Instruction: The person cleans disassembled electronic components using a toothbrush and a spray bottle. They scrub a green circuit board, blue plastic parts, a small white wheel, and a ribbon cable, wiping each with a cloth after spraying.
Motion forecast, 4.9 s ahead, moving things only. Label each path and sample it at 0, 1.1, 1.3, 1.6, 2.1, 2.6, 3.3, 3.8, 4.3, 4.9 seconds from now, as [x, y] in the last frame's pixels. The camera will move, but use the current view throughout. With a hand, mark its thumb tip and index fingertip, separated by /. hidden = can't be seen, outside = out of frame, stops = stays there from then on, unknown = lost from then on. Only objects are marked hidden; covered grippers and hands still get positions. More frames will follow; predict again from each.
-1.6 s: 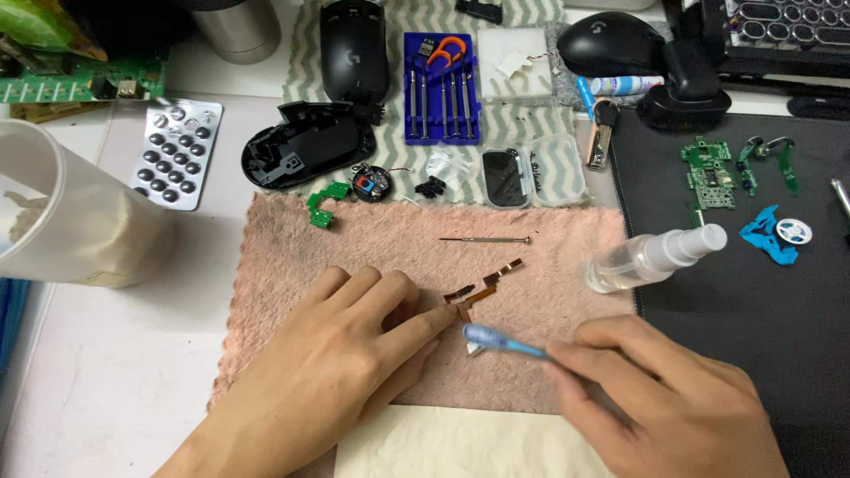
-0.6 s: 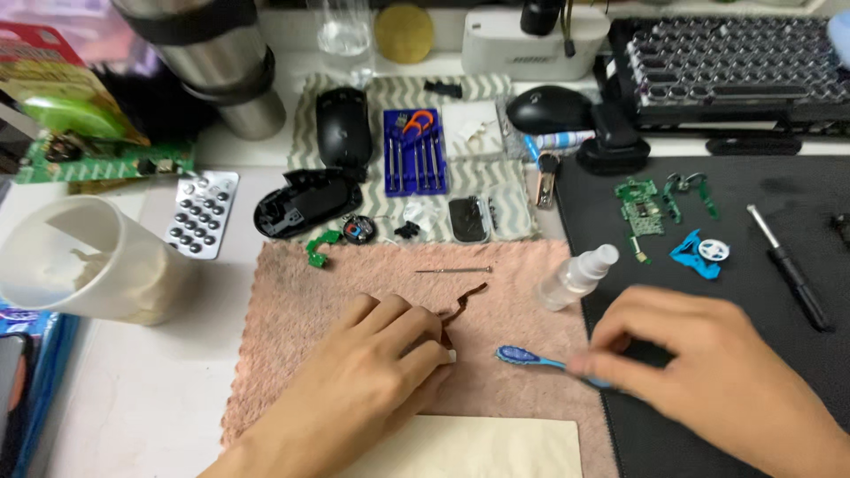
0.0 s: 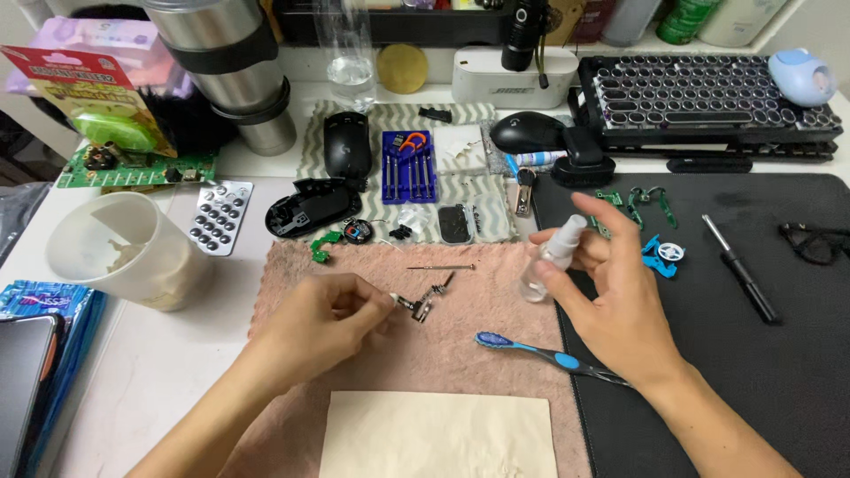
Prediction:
blue and gray toothbrush: [566, 361] [566, 361] [566, 361] [566, 361] [566, 361] [566, 361] [560, 345] [489, 335] [503, 329] [518, 323]
ribbon cable with white connector: [425, 303] [420, 291] [425, 310] [417, 329] [410, 330] [410, 330] [404, 330] [404, 315] stops
small clear spray bottle: [552, 260] [548, 300] [554, 299] [531, 324] [561, 307] [537, 241] stops
left hand: [388, 301]/[390, 322] [394, 305]/[394, 302] [398, 320]/[402, 320] [382, 326]/[409, 307] [317, 293]/[349, 274] [385, 355]/[402, 329] [385, 345]/[395, 330] [390, 359]/[375, 353] [393, 356]/[381, 350] [397, 351]/[380, 347]
right hand: [542, 271]/[573, 204] [517, 301]/[518, 255] [525, 304]/[526, 257] [503, 324]/[496, 283] [529, 320]/[542, 259] [525, 243]/[543, 215] [545, 359]/[546, 335] [482, 345]/[476, 324] [501, 331]/[496, 310] [511, 326]/[506, 306]

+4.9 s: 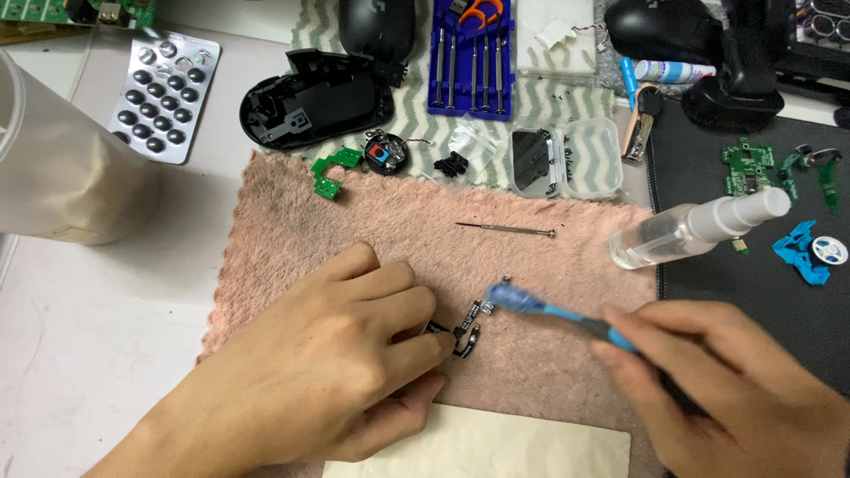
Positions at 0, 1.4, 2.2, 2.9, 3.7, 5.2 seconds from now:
blue and gray toothbrush: [618, 337] [586, 363] [614, 342] [566, 342] [586, 332] [624, 318]
ribbon cable with white connector: [469, 324] [469, 326] [464, 333] [469, 320] [465, 320] [479, 303]
left hand: [448, 378]/[420, 363] [452, 397]/[419, 380] [427, 385]/[409, 392] [446, 373]/[422, 360] [456, 386]/[426, 364] [436, 311]/[427, 331]
right hand: [608, 342]/[607, 312] [582, 373]/[575, 346] [592, 351]/[596, 322] [554, 346]/[559, 320] [577, 336]/[580, 314] [611, 314]/[617, 295]

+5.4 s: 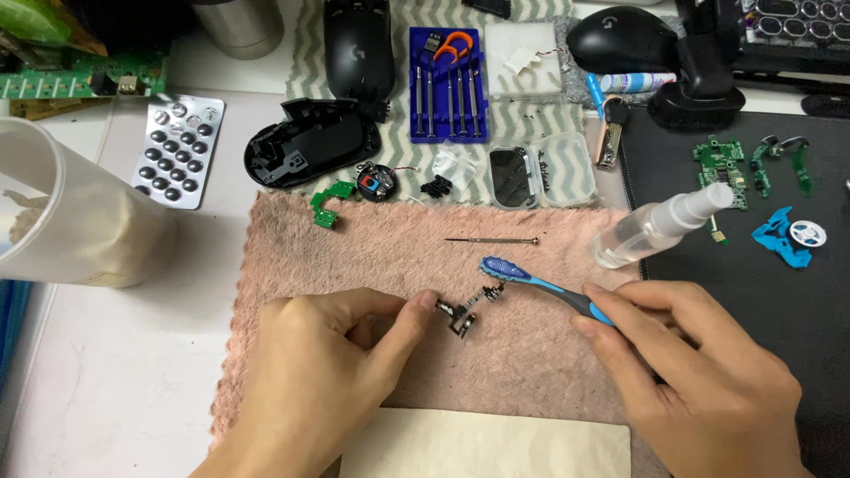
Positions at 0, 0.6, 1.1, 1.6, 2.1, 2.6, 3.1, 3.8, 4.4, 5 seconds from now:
blue and gray toothbrush: [599, 313] [591, 322] [612, 349] [607, 343] [604, 351] [596, 356] [610, 371] [612, 410] [643, 376] [622, 387]
ribbon cable with white connector: [466, 311] [455, 330] [479, 337] [477, 344] [488, 362] [491, 362] [516, 388] [539, 416] [470, 338] [473, 361]
left hand: [428, 302]/[418, 331] [424, 305]/[424, 318] [464, 330]/[466, 326] [462, 341]/[464, 341] [480, 367]/[479, 365] [478, 368]/[478, 370] [501, 404]/[499, 397] [518, 401]/[507, 405] [454, 329]/[453, 345] [462, 337]/[466, 349]
right hand: [590, 317]/[596, 292] [587, 326]/[585, 300] [583, 356]/[586, 333] [580, 355]/[577, 333] [582, 365]/[571, 338] [574, 363]/[569, 341] [569, 381]/[564, 342] [556, 435]/[546, 376] [604, 367]/[581, 351] [589, 374]/[579, 352]

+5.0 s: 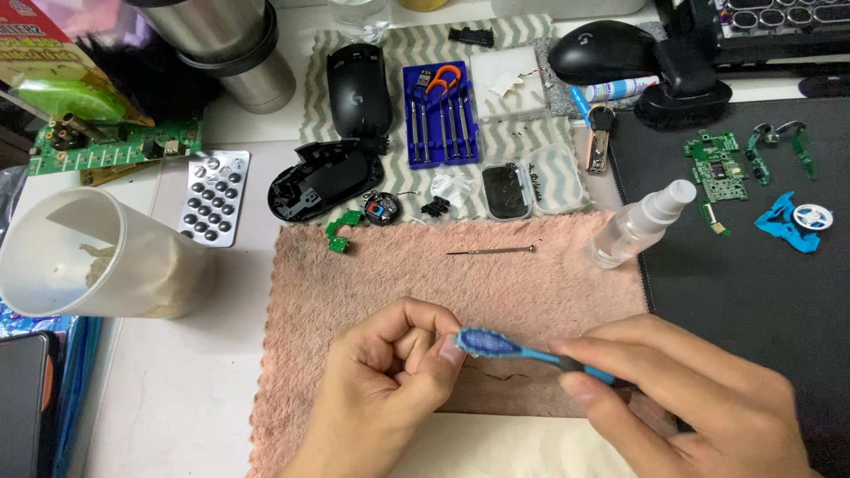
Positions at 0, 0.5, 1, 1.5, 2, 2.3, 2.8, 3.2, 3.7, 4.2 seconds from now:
blue and gray toothbrush: [596, 374] [576, 360] [567, 365] [561, 361] [594, 330] [578, 334] [520, 329] stops
ribbon cable with white connector: [470, 362] [473, 351] [473, 344] [482, 346] [454, 318] [458, 341] [496, 390] [488, 424] [772, 290] [847, 177]
left hand: [458, 341]/[463, 352] [455, 339]/[461, 346] [457, 338]/[459, 344] [463, 342]/[462, 347] [435, 312]/[444, 325] [440, 322]/[456, 330] [470, 381]/[492, 372] [480, 397]/[496, 395] [459, 359]/[482, 355] [414, 315]/[373, 376]
right hand: [572, 366]/[561, 346] [577, 367]/[553, 336] [577, 373]/[546, 343] [578, 371]/[540, 345] [572, 334]/[565, 310] [554, 337]/[550, 315] [501, 421]/[498, 404] [483, 459]/[477, 433] [812, 311]/[801, 308] outside

